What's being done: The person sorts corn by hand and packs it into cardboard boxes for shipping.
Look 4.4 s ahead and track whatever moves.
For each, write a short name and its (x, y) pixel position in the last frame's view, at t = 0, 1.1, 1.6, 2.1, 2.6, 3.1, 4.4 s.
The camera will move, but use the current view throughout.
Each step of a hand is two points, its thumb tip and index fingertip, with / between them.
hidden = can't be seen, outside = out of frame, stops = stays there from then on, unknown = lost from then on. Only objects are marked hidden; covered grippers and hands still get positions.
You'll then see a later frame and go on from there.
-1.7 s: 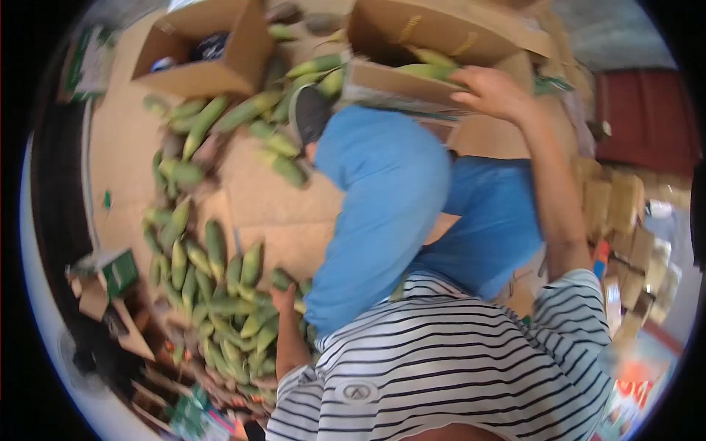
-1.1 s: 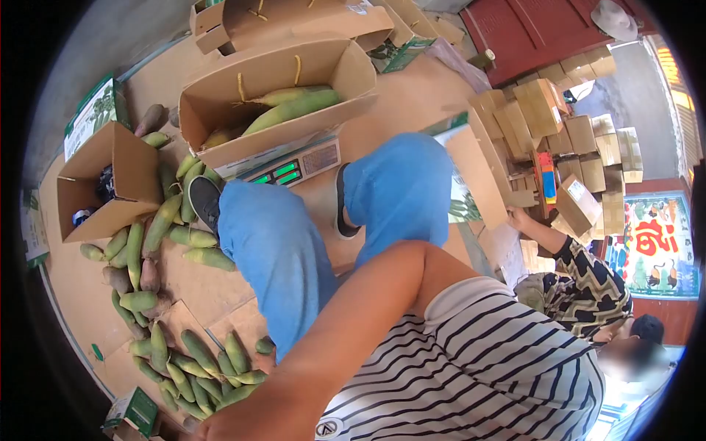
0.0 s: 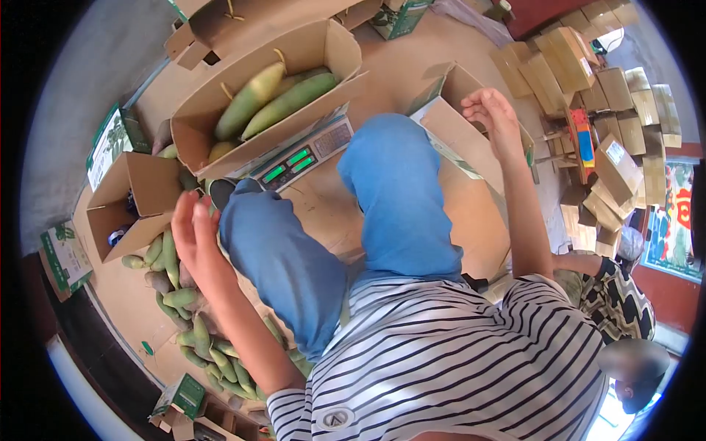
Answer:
cardboard box with yellow handles: (463, 127) (463, 98) (415, 37) (417, 37) (414, 54) (417, 58) (408, 31)
left hand: (195, 207)/(185, 194) (292, 152)/(278, 126) (294, 142)/(278, 116) (289, 144)/(274, 117) (294, 142)/(281, 115) (292, 145)/(277, 118) (272, 160)/(253, 131)
right hand: (487, 93)/(472, 96) (470, 132)/(473, 128) (433, 48)/(428, 40) (414, 66)/(414, 66) (453, 46)/(459, 39) (467, 36)/(481, 32) (414, 46)/(415, 48)

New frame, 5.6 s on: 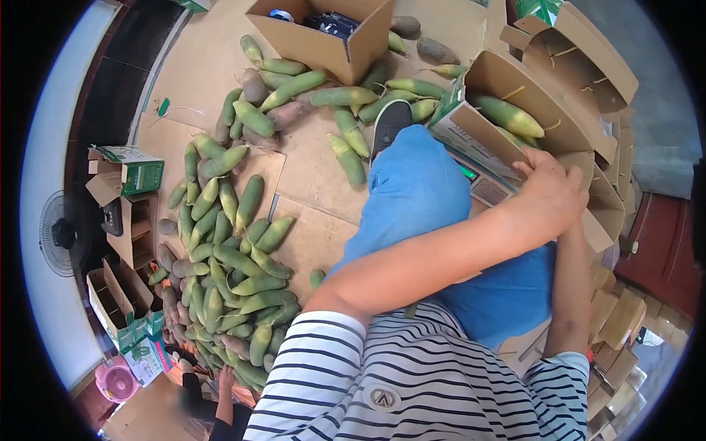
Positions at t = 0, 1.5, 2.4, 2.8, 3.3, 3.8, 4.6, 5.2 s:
cardboard box with yellow handles: (513, 127) (513, 127) (513, 127) (520, 135) (524, 140) (525, 132) (529, 136) (538, 139)
left hand: (559, 202)/(566, 187) (309, 228)/(292, 211) (358, 222)/(352, 210) (347, 183)/(347, 170) (614, 171)/(615, 147) (503, 150)/(506, 141) (501, 152)/(503, 141) (505, 155)/(507, 145)
right hand: (528, 164)/(524, 150) (518, 169)/(522, 164) (519, 169)/(523, 163) (530, 160)/(538, 151) (530, 172)/(528, 171) (521, 174)/(517, 166) (604, 356)/(601, 351) (591, 165)/(594, 157)

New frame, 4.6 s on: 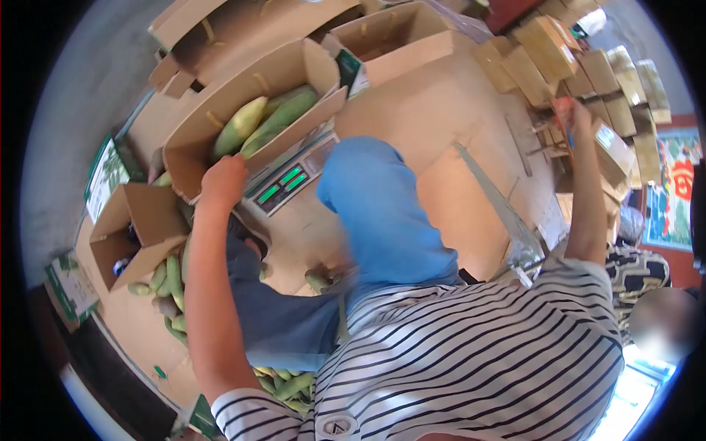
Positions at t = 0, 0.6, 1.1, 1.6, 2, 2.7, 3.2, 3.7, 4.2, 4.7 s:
cardboard box with yellow handles: (254, 121) (246, 125) (239, 128) (326, 123) (488, 166) (522, 178) (522, 178) (522, 178) (522, 178) hidden
cardboard box with yellow handles: (392, 44) (392, 44) (392, 44) (392, 44) (392, 44) (392, 44) (390, 41) (424, 115) (431, 130) (345, 90)
left hand: (244, 173)/(236, 166) (246, 172)/(238, 166) (252, 170)/(244, 168) (304, 168)/(303, 165) (474, 153)/(475, 151) (295, 159)/(290, 145) (295, 174)/(288, 161) (307, 183)/(301, 166) (295, 191)/(284, 183) (302, 192)/(293, 184)
right hand: (568, 100)/(559, 99) (287, 67)/(282, 59) (246, 79)/(253, 73) (360, 94)/(360, 85) (517, 180)/(518, 178) (526, 142)/(524, 133) (363, 76)/(366, 70) (437, 183)/(441, 177) (395, 133)/(405, 127) (382, 126)/(377, 113)

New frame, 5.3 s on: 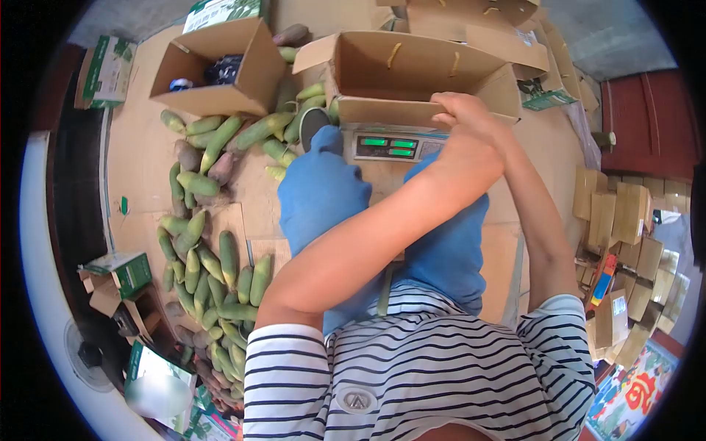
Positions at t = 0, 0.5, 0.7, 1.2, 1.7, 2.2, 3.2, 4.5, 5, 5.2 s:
cardboard box with yellow handles: (419, 79) (366, 105) (361, 106) (377, 104) (379, 110) (375, 107) (407, 93) (439, 81) (468, 92) (472, 90)
long green vegetable: hidden (225, 315) (225, 315) (225, 315) (225, 315) (255, 302) (414, 98) hidden (458, 109) (458, 109)
long yellowish green vegetable: hidden (313, 304) (313, 304) (313, 304) (313, 304) (313, 304) hidden hidden (286, 213) (384, 88)
left hand: (481, 164)/(484, 158) (454, 176)/(458, 156) (460, 160)/(462, 143) (493, 131)/(492, 113) (254, 271)/(249, 265) (276, 314)/(259, 297) (368, 113)/(359, 100) (306, 284)/(299, 274) (287, 234)/(272, 225) (321, 146)/(288, 120)
right hand: (439, 107)/(435, 102) (440, 90)/(439, 68) (421, 94)/(423, 85) (421, 108)/(430, 96) (420, 117)/(418, 107) (419, 117)/(419, 109) (424, 120)/(432, 110) (426, 118)/(433, 108) (426, 121)/(431, 112) (424, 122)/(431, 113)

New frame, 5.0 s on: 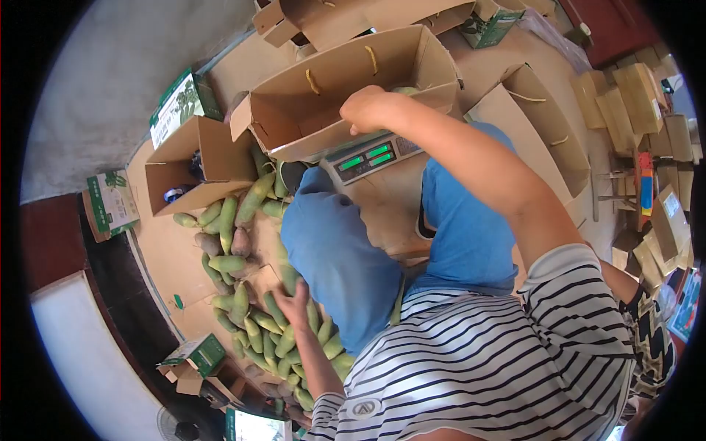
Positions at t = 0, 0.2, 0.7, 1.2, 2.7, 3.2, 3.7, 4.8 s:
cardboard box with yellow handles: (351, 97) (356, 91) (437, 79) (358, 91) (285, 139) (273, 170) (253, 157) (274, 159)
long yellowish green vegetable: (287, 268) (233, 182) (370, 91) hidden hidden hidden hidden hidden
left hand: (301, 282)/(287, 278) (257, 222)/(223, 217) (367, 109)/(352, 86) (326, 137)/(326, 131) (357, 139)/(354, 124) (361, 125)/(352, 106) (252, 175)/(236, 163) (319, 309)/(314, 305)
right hand: (357, 135)/(361, 122) (356, 137)/(360, 123) (360, 136)/(357, 128) (377, 68)/(378, 57) (408, 60)/(400, 47) (354, 106)/(344, 88) (353, 127)/(349, 115) (350, 131)/(346, 116)

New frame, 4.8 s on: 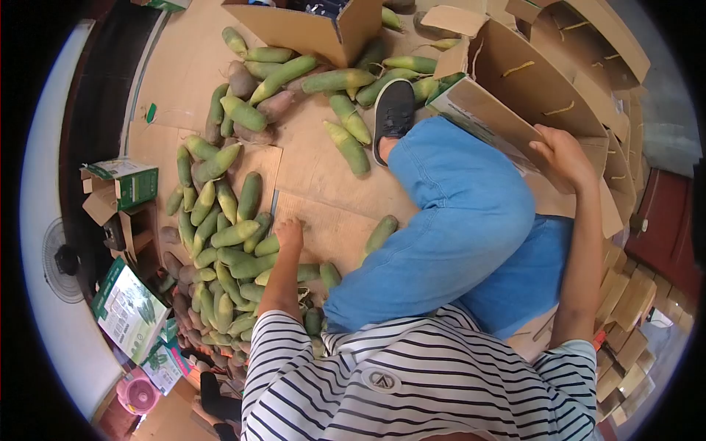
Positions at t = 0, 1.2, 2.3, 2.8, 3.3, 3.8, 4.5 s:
cardboard box with yellow handles: (524, 110) (536, 111) (528, 109) (541, 112) (553, 123) (530, 138) (523, 136)
long green vegetable: (271, 243) (496, 108) (496, 108) (496, 108) (496, 108) hidden hidden
long green vegetable: (235, 234) (235, 234) (232, 237) (278, 229) (519, 55) (512, 105) hidden
left hand: (295, 231)/(293, 222) (440, 117)/(429, 97) (256, 234)/(250, 224) (277, 224)/(262, 214) (499, 58)/(487, 42) (294, 238)/(285, 235) (278, 282)/(270, 268)

